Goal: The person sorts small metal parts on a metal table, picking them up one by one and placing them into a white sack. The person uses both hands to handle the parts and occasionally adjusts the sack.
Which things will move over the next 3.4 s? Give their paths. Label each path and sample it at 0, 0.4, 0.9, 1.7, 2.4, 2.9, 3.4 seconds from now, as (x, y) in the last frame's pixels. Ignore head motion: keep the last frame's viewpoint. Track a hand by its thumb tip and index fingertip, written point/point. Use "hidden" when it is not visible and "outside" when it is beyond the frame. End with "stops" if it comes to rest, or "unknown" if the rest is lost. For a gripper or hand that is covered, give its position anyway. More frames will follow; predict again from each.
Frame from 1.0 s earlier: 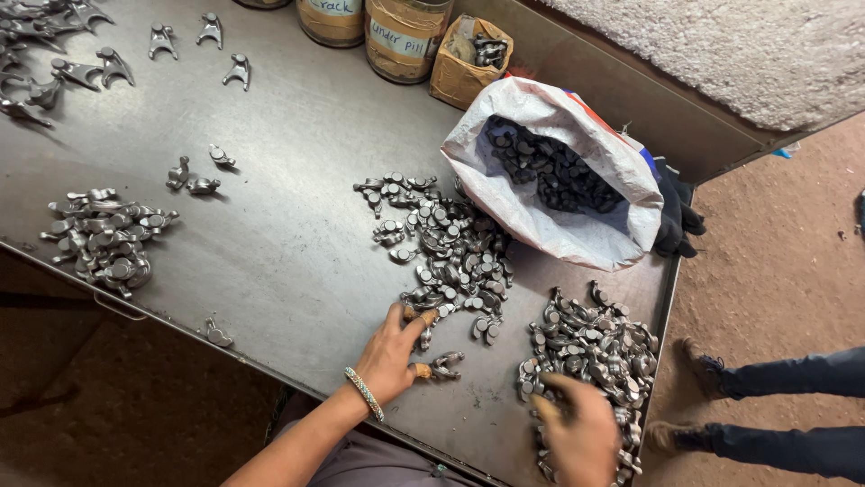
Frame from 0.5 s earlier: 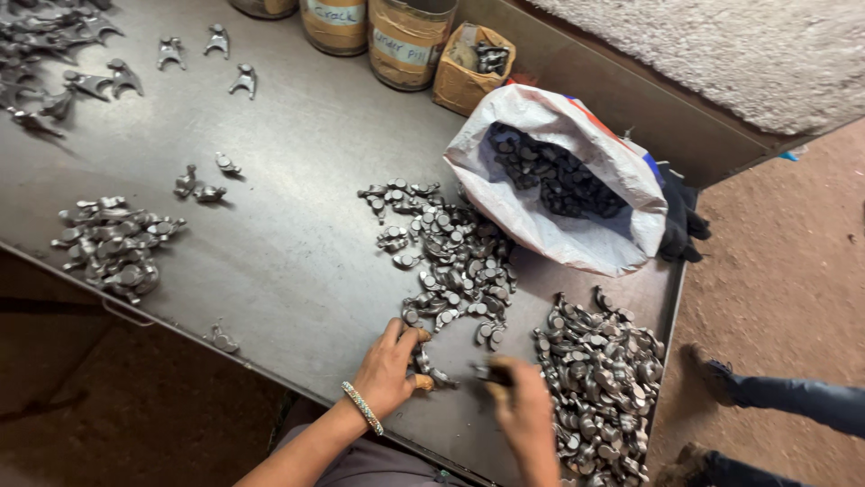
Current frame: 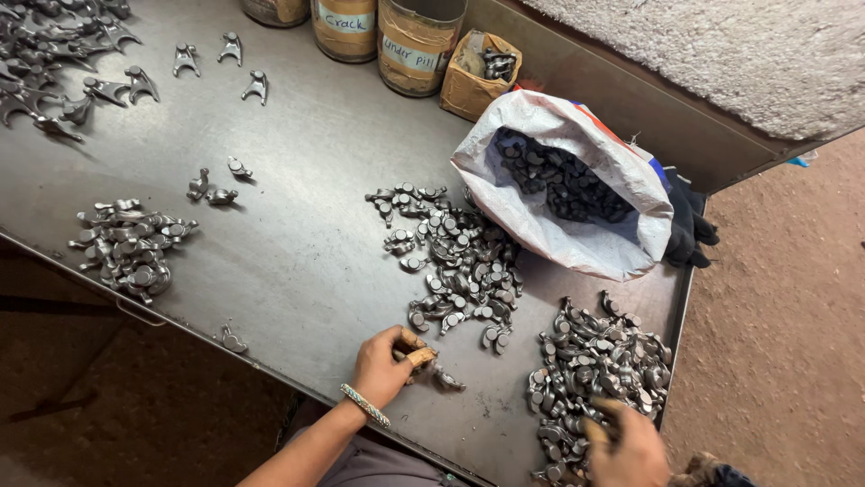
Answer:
small metal rocker arm: (447, 380) (465, 365) (473, 372) (447, 381) hidden hidden hidden
small metal rocker arm: (407, 356) (445, 361) (454, 365) hidden hidden hidden hidden
small metal rocker arm: (419, 319) (419, 319) (419, 319) (418, 323) (484, 376) hidden hidden
left hand: (436, 346)/(426, 339) (456, 340)/(451, 334) (467, 346)/(460, 347) (433, 344)/(431, 285) (459, 384)/(456, 334) (437, 345)/(437, 316) (437, 331)/(449, 305)
right hand: (589, 425)/(601, 406) (469, 371)/(478, 351) (479, 372)/(475, 357) (449, 397)/(453, 373) (499, 386)/(512, 364) (607, 420)/(618, 401) (449, 373)/(457, 351)

